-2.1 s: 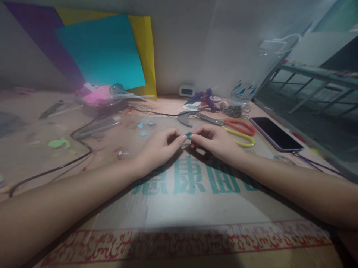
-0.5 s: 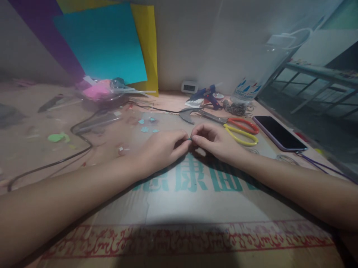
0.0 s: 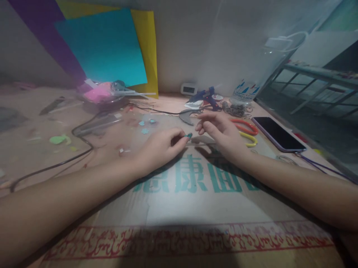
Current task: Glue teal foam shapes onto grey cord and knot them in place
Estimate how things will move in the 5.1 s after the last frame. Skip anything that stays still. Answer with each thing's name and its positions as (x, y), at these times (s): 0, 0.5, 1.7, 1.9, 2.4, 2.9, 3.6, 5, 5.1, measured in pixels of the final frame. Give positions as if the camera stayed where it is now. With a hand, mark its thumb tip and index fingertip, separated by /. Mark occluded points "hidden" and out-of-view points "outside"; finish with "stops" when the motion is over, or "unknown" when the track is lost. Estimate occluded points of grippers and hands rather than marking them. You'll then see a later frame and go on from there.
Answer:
right hand: (203, 123)/(199, 120) (202, 126)/(204, 119) (205, 134)/(206, 126) (205, 133)/(207, 127) (205, 131)/(211, 129) (202, 127)/(199, 132) (208, 134)/(207, 132) (203, 133)/(203, 130) (204, 133)/(205, 131)

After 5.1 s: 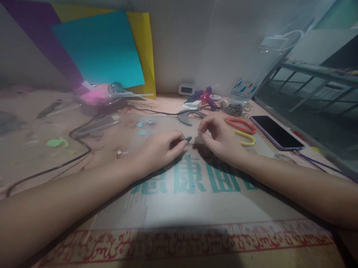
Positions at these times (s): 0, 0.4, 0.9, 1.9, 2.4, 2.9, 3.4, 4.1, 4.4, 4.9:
right hand: (202, 133)/(202, 131) (208, 139)/(207, 139) (199, 134)/(199, 128) (202, 135)/(200, 134) (197, 132)/(193, 128) (198, 132)/(193, 127) (200, 136)/(199, 134) (191, 136)/(188, 138) stops

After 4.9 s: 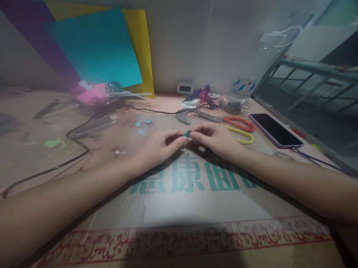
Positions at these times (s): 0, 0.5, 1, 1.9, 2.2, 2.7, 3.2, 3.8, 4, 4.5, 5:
left hand: (186, 139)/(185, 146) (185, 142)/(181, 146) (184, 138)/(182, 145) (183, 138)/(182, 144) (184, 139)/(183, 142) (183, 137)/(184, 138) (185, 138)/(182, 143) (188, 138)/(187, 131) (183, 134)/(182, 137) (182, 132)/(185, 136) (184, 140)/(182, 141)

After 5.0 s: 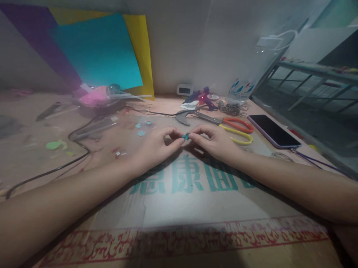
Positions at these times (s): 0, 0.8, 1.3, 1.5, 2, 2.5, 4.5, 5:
small teal foam shape: (186, 137) (184, 136) (183, 132) (181, 132) (181, 133) (180, 130) (180, 134) (180, 134)
dark blue hot glue gun: (199, 95) (199, 95) (199, 95) (199, 95) (203, 92) (217, 86) hidden hidden
thin grey cord: (186, 145) (194, 145) (211, 143) (210, 143) (209, 143) (206, 143) (189, 145) (190, 145)
left hand: (183, 141)/(181, 142) (182, 133)/(180, 142) (180, 134)/(179, 139) stops
right hand: (189, 135)/(190, 140) (199, 119)/(199, 126) (215, 106)/(217, 103) unknown

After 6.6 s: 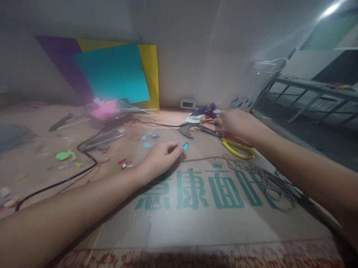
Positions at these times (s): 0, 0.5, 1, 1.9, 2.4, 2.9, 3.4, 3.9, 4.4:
small teal foam shape: (185, 147) (188, 150) (191, 151) stops
thin grey cord: (214, 157) (189, 158) (189, 159) (191, 159) (191, 159) (190, 162) (186, 161) (190, 169) (193, 172)
left hand: (182, 148)/(181, 160) (185, 151)/(182, 162) (186, 150)/(183, 162) (187, 153)/(184, 161) (189, 153)/(188, 162) (191, 158)/(186, 162) (187, 144)/(188, 146) (193, 156)/(190, 159) (193, 158)/(189, 155)
right hand: (210, 124)/(215, 124) (193, 143)/(190, 148) (190, 150)/(191, 154) (191, 150)/(192, 156) (194, 145)/(196, 153) stops

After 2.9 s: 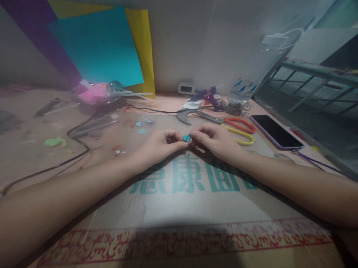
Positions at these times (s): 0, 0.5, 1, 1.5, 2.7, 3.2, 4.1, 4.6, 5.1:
thin grey cord: (187, 148) (182, 147) (186, 155) (190, 158) stops
left hand: (188, 144)/(183, 148) (184, 130)/(186, 132) (190, 142)/(187, 145) (190, 144)/(186, 141) (189, 140)/(184, 151) (186, 141)/(182, 151) (185, 143)/(183, 150) (185, 139)/(181, 147) (186, 139)/(181, 148)
right hand: (190, 133)/(192, 141) (192, 130)/(194, 138) (193, 131)/(194, 138) (192, 132)/(193, 139) (192, 134)/(193, 140) (190, 138)/(188, 138) (197, 126)/(190, 132) (199, 130)/(194, 127) (202, 132)/(199, 130)

